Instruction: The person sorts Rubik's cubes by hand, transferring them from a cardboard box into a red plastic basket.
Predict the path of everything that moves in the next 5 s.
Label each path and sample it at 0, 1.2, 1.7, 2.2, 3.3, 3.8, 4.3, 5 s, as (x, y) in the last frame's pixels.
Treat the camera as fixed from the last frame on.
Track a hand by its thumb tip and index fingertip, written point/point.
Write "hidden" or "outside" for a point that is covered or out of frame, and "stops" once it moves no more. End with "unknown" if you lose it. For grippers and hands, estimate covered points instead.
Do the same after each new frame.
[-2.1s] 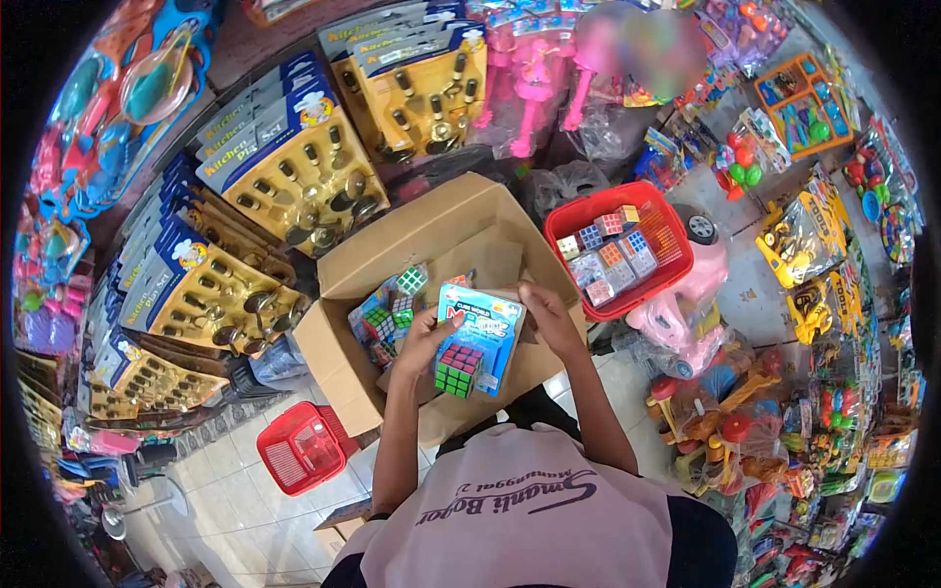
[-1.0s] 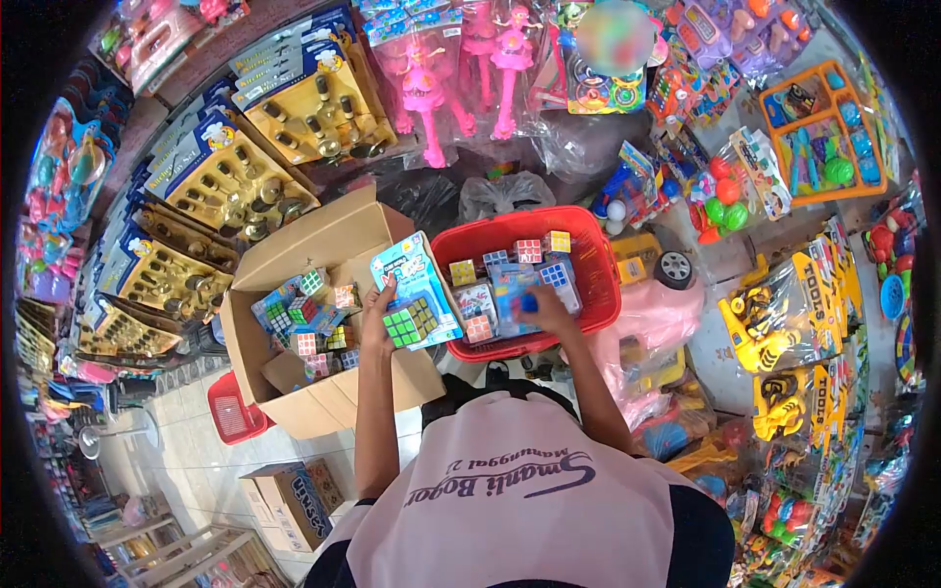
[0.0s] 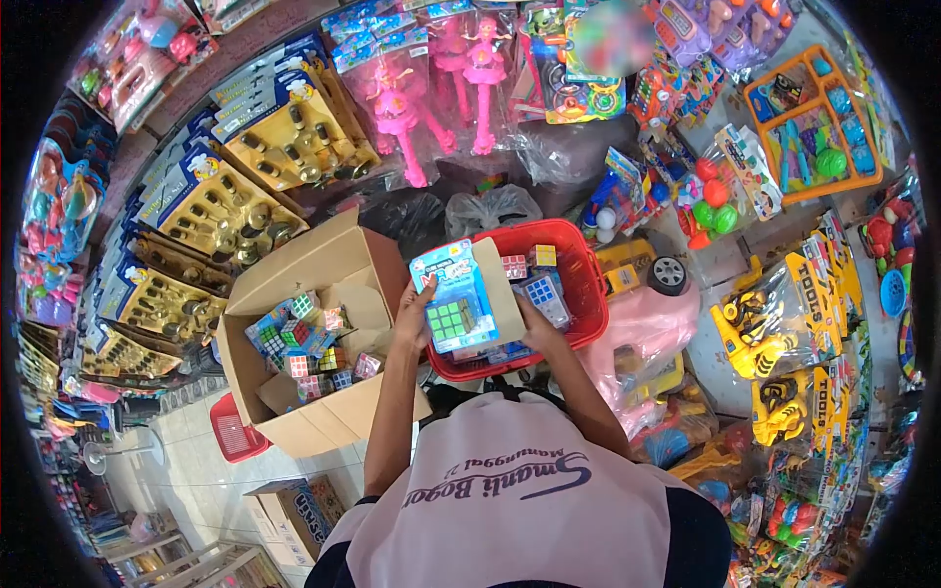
large Rubik's cube on blue card: (453, 297) (464, 305) (466, 272) (488, 271) (463, 286) (463, 295) (456, 297) (456, 297)
small Rubik's cube on blue card: (500, 294) (543, 307) (550, 310) stops
left hand: (433, 279)/(439, 271) (441, 286)/(446, 281) (453, 257)/(454, 242) (469, 296)/(455, 257) (448, 303)/(445, 270) (453, 315)/(446, 285) (457, 430)/(460, 430) (370, 482)/(369, 478)
right hand: (507, 298)/(491, 290) (541, 332)/(554, 307) (489, 270)/(485, 259) (495, 285)/(495, 272) (473, 321)/(474, 300) (478, 332)/(477, 315) (483, 409)/(484, 405) (413, 458)/(419, 450)

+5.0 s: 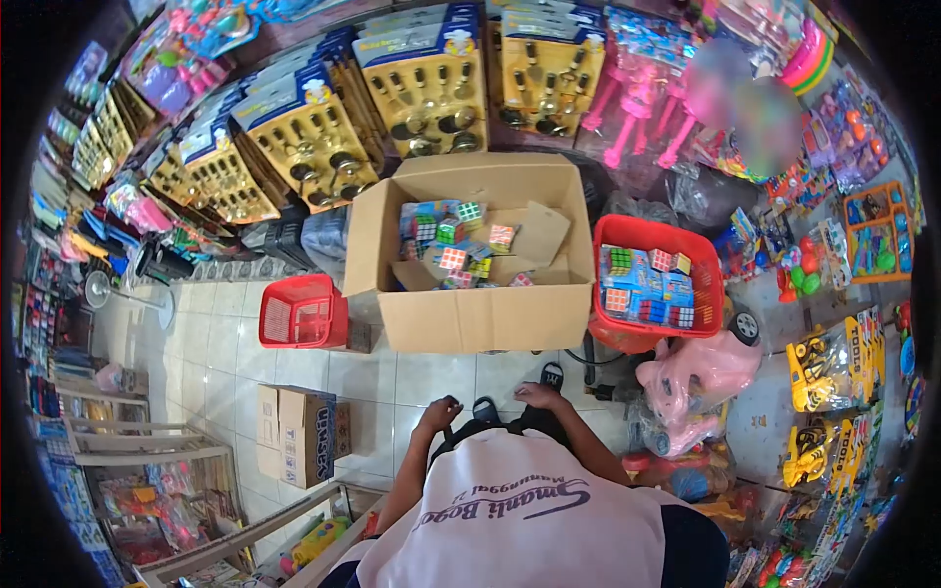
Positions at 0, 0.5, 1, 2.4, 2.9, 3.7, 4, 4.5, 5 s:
small Rubik's cube on blue card: (540, 234) (540, 234) (536, 238) (371, 230) (366, 216) hidden hidden hidden hidden
large Rubik's cube on blue card: hidden hidden hidden (425, 274) (416, 232) (397, 227) (382, 211) (363, 204) (363, 197)
small Rubik's cube on blue card: hidden hidden hidden hidden hidden hidden hidden (461, 248) (474, 225)
left hand: (461, 406)/(457, 403) (447, 278)/(450, 276) (458, 237)/(461, 238) (351, 210)/(358, 208) (346, 201)/(350, 197) (388, 218)/(393, 209) (366, 207)/(361, 208) (345, 203)/(344, 201) (344, 194)/(343, 198)
right hand: (512, 397)/(515, 393) (512, 268)/(513, 263) (545, 233)/(550, 221) (437, 265)/(441, 265) (436, 229)/(447, 229) (396, 202)/(395, 197) (413, 199)/(414, 192) (464, 251)/(493, 246) (478, 225)/(494, 212)

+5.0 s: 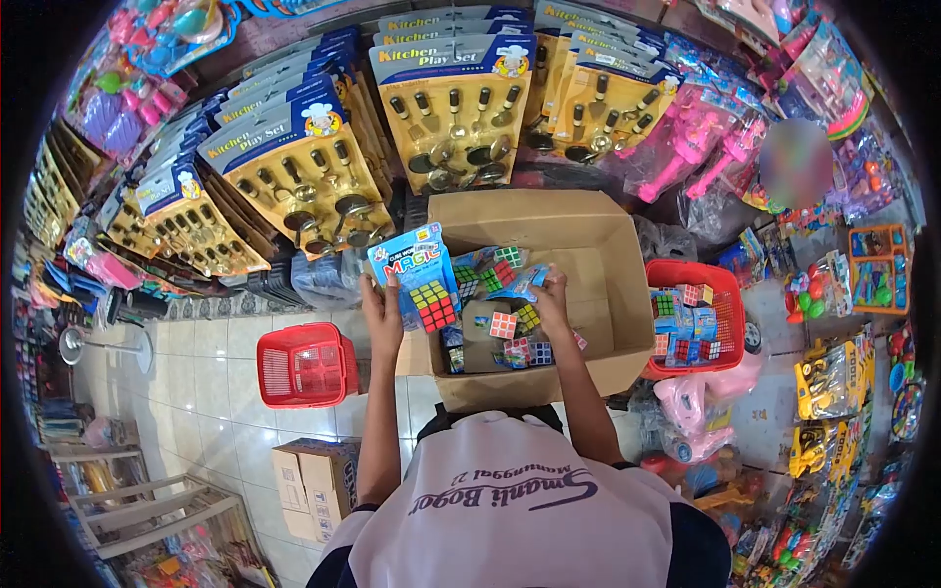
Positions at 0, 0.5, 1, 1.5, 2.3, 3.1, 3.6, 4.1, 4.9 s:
large Rubik's cube on blue card: (416, 279) (463, 304) (582, 345) (697, 343) (722, 314) (695, 293) (706, 300) (719, 302) (683, 295)
small Rubik's cube on blue card: (525, 284) (562, 297) (621, 307) (719, 300) (739, 278) (701, 303) (705, 302) (728, 300) (728, 300)
left hand: (391, 277)/(387, 281) (437, 291)/(438, 287) (569, 323)/(576, 318) (682, 317)/(680, 314) (707, 291)/(707, 286) (677, 276)/(677, 273) (689, 282)/(688, 279) (701, 287)/(703, 284) (664, 283)/(668, 277)
right hand: (530, 284)/(545, 267) (583, 284)/(587, 280) (631, 305)/(633, 297) (728, 307)/(728, 296) (723, 321)/(736, 298) (689, 313)/(696, 296) (695, 308)/(701, 291) (728, 318)/(716, 299) (727, 301)/(728, 306)

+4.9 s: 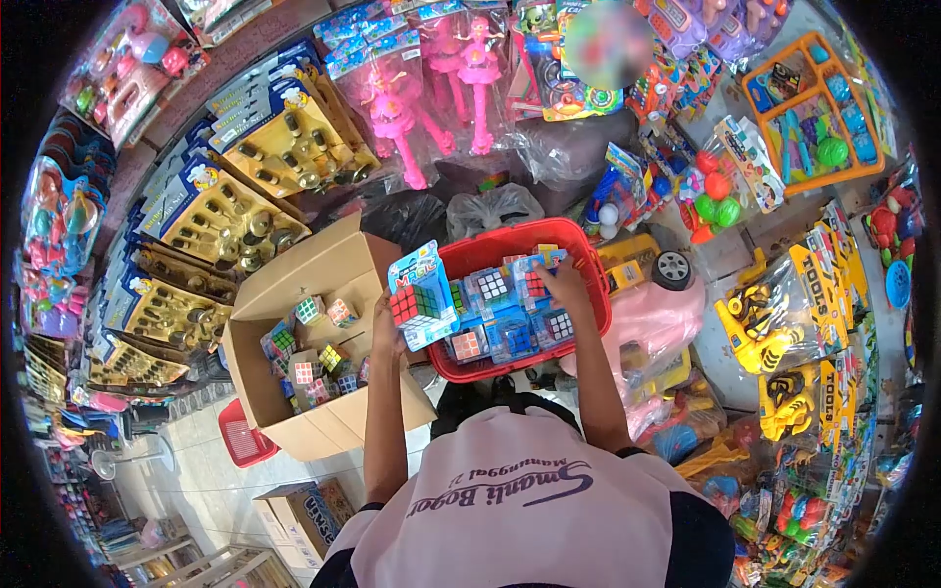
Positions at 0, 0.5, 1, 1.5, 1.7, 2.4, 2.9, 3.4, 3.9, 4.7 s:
large Rubik's cube on blue card: (422, 297) (430, 298) (433, 299) (461, 326) (464, 333) (462, 329) (462, 328) (465, 331) stops
small Rubik's cube on blue card: (493, 287) (493, 287) (493, 287) (493, 287) (493, 287) (493, 287) (493, 287) (493, 287) (493, 287) (486, 237)
left hand: (399, 291)/(405, 282) (405, 287)/(413, 282) (414, 291)/(413, 280) (439, 322)/(427, 295) (457, 348)/(454, 319) (474, 366)/(461, 331) (480, 362)/(462, 313) (486, 355)/(465, 321) (478, 304)/(475, 277) (487, 282)/(486, 252)
right hand: (534, 265)/(560, 264) (519, 278)/(545, 261) (492, 305)/(495, 268) (479, 355)/(467, 321) (480, 364)/(467, 327) (478, 358)/(468, 323) (474, 326)/(473, 300) (479, 313)/(483, 292) (515, 286)/(524, 261) (513, 275)/(526, 261)

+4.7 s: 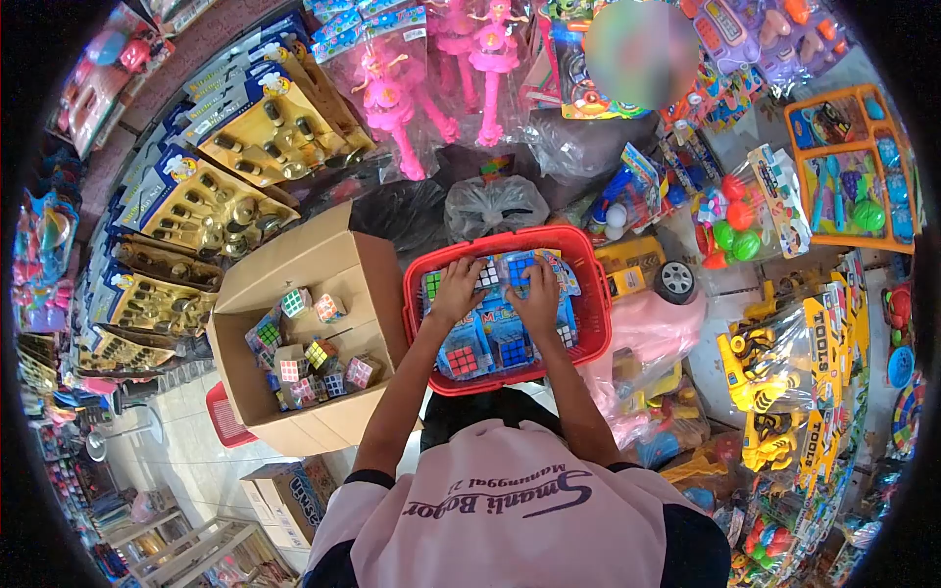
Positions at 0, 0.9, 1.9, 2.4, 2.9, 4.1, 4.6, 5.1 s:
Rubik's cube pack with brown backing: hidden hidden hidden hidden (246, 409) (231, 347) (212, 344) (187, 355)
left hand: (484, 292)/(485, 261) (481, 300)/(476, 276) (430, 461)/(430, 455) (363, 489)/(368, 482) (253, 438)/(255, 429) (222, 360)/(216, 343) (198, 362)/(203, 350) (177, 359)/(181, 354)
right hand: (512, 289)/(528, 275) (520, 295)/(533, 271) (465, 423)/(471, 421) (398, 474)/(399, 467) (268, 423)/(268, 415) (247, 341)/(252, 337) (241, 343)/(242, 341) (278, 324)/(288, 311)

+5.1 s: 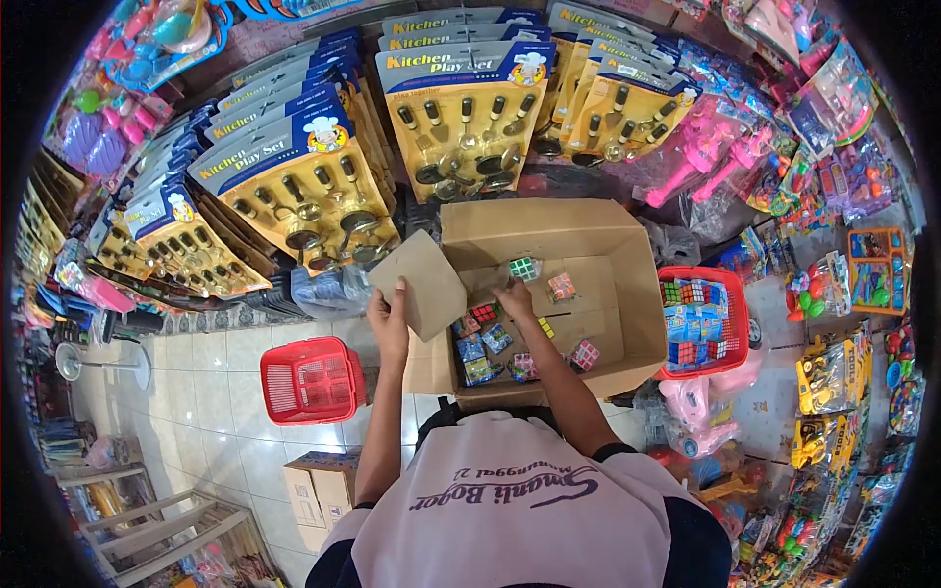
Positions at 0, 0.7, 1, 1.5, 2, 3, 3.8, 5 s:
Rubik's cube pack with brown backing: (421, 284) (477, 287) (476, 273) hidden hidden (647, 363) (705, 337) hidden
large Rubik's cube on blue card: (485, 287) (502, 284) (494, 285) (496, 285) (490, 296) (622, 354) (692, 330) (687, 304)
bunch of small wrapped Rubik's cubes: (526, 366) (526, 366) (526, 366) (526, 366) (533, 361) (682, 321) (732, 347) (681, 316)
left hand: (398, 285)/(399, 281) (476, 281)/(467, 269) (488, 285)/(476, 261) (474, 282)/(469, 269) (471, 293)/(468, 282) (619, 330)/(619, 329) (685, 318)/(682, 313) (677, 292)/(672, 288)
right hand: (497, 288)/(507, 278) (504, 317)/(508, 284) (492, 331)/(488, 303) (528, 323)/(535, 311) (521, 363)/(529, 343) (672, 332)/(694, 314) (735, 343)/(726, 340) (670, 324)/(677, 309)

